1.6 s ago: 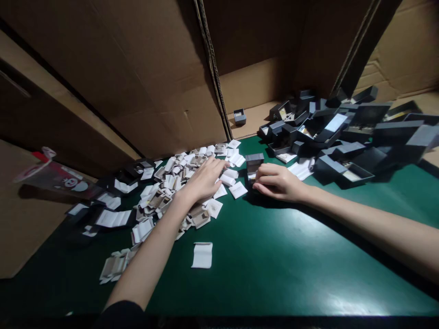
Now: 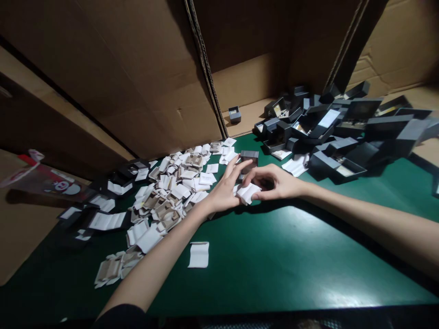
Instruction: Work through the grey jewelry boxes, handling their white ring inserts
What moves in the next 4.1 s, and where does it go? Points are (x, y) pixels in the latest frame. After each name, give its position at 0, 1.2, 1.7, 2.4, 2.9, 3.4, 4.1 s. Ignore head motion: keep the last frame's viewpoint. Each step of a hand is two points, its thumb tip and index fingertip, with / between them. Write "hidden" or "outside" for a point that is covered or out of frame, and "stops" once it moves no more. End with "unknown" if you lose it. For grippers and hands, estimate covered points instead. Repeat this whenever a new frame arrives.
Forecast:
white ring insert: (249, 193) (251, 163) (255, 162) (244, 171) (242, 180) hidden hidden
left hand: (249, 199)/(252, 162) (244, 184)/(250, 175) (244, 182)/(251, 177) (242, 178)/(242, 174) (243, 181)/(242, 181) (246, 182)/(243, 184) (249, 183)/(246, 187)
right hand: (254, 199)/(248, 189) (252, 171)/(254, 159) (255, 168)/(257, 159) (253, 173)/(247, 169) (253, 177)/(245, 175) (250, 178)/(249, 177) (256, 181)/(254, 181)

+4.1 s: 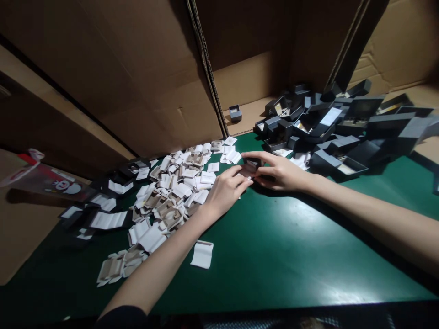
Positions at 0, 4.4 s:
grey jewelry box: (250, 167) (240, 200)
left hand: (250, 181)/(248, 185) (167, 184)/(179, 166)
right hand: (258, 180)/(256, 180) (248, 198)/(240, 199)

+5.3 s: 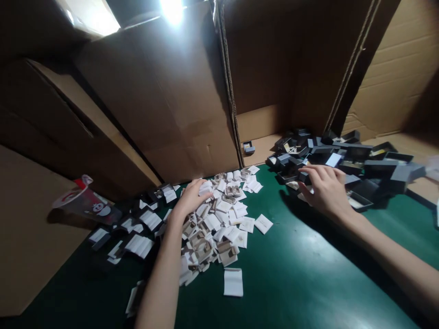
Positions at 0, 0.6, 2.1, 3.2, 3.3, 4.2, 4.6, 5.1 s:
grey jewelry box: hidden hidden (276, 186) (276, 184) (276, 184) (271, 194) (267, 199) (266, 202)
white ridged ring insert: (205, 189) (282, 228) (278, 221) stops
left hand: (210, 193)/(208, 183) (293, 250)/(294, 229) (265, 212)/(266, 196) (257, 203)/(264, 201) (260, 205)/(268, 204) (265, 204)/(265, 187) (257, 199)/(265, 190) (257, 200)/(266, 191)
right hand: (301, 181)/(300, 171) (296, 191)/(290, 187) (292, 204)/(281, 206) (281, 209)/(272, 209) (276, 214)/(270, 212) (288, 207)/(276, 211) (288, 211)/(277, 213) (281, 210)/(273, 210)

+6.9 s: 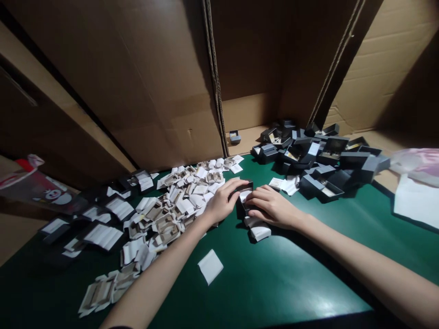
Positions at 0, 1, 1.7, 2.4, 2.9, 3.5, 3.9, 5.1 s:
grey jewelry box: (246, 196) (245, 197) (243, 199) (243, 197) (243, 198) (241, 194) (240, 191) (247, 185)
left hand: (239, 192)/(249, 185) (236, 192)/(247, 185) (239, 195)/(247, 183) (235, 193)/(247, 184) (237, 194)/(247, 183) (234, 191)/(244, 180) (235, 189)/(240, 190) (214, 195)/(219, 190)
right hand: (249, 214)/(248, 209) (249, 209)/(245, 205) (249, 211)/(241, 205) (249, 211)/(241, 205) (249, 209)/(245, 202) (247, 208)/(246, 203) (247, 207)/(245, 202) (253, 201)/(246, 196)

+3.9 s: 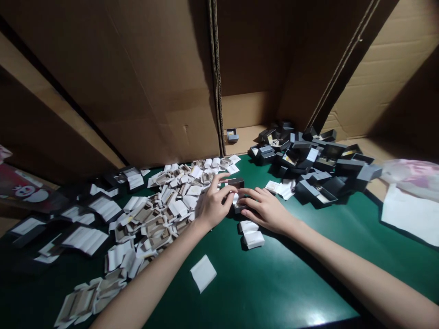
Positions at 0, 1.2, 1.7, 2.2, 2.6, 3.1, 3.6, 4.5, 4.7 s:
grey jewelry box: (237, 195) (243, 188) (245, 189) (246, 183) (246, 183) (246, 187) (247, 193) (252, 202) (252, 203)
white ring insert: (237, 200) (244, 193) (244, 196) hidden hidden hidden hidden hidden hidden
white lid liner card: hidden (217, 200) (219, 201) (244, 196) (247, 194) (254, 187) (256, 184) (248, 194) (249, 198)
left hand: (232, 192)/(237, 193) (210, 198)/(215, 193) (217, 205)/(224, 198) (245, 200)/(248, 187) (241, 196)/(242, 191) (242, 206)/(247, 202) (240, 202)/(242, 203) (249, 216)/(245, 187) (249, 217)/(245, 186)
right hand: (243, 212)/(241, 206) (250, 205)/(243, 200) (255, 201)/(248, 200) (252, 199)/(249, 192) (252, 197)/(251, 189) (259, 185)/(257, 182) (263, 187)/(264, 178) (255, 193)/(253, 191) (255, 194)/(252, 194)

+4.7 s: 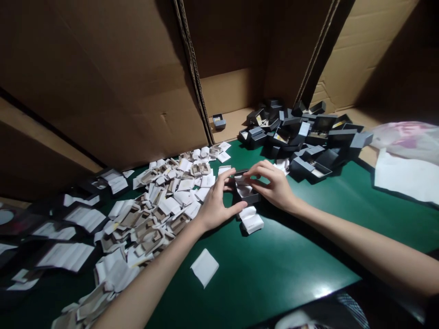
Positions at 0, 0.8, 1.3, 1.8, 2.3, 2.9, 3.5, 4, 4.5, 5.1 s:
grey jewelry box: (246, 188) (252, 193) (252, 192) (253, 191) (252, 193) (253, 184) (253, 187) (254, 186) (259, 188) (262, 190)
white ring insert: hidden hidden hidden hidden hidden hidden hidden (211, 181) (229, 176) (250, 192)
left hand: (245, 204)/(237, 172) (250, 210)/(249, 184) (254, 211)/(247, 180) (215, 188)/(210, 172) (224, 190)/(218, 172) (221, 191)/(225, 182) (207, 191)/(212, 175) (210, 187)/(211, 180) (226, 186)/(216, 176) (251, 205)/(238, 178)
right hand: (248, 179)/(246, 179) (244, 182)/(243, 176) (244, 180)/(243, 176) (248, 182)/(243, 175) (250, 185)/(242, 179) (255, 181)/(247, 173) (253, 182)/(246, 176) (253, 180)/(250, 167) (262, 186)/(264, 177) (256, 198)/(252, 184)

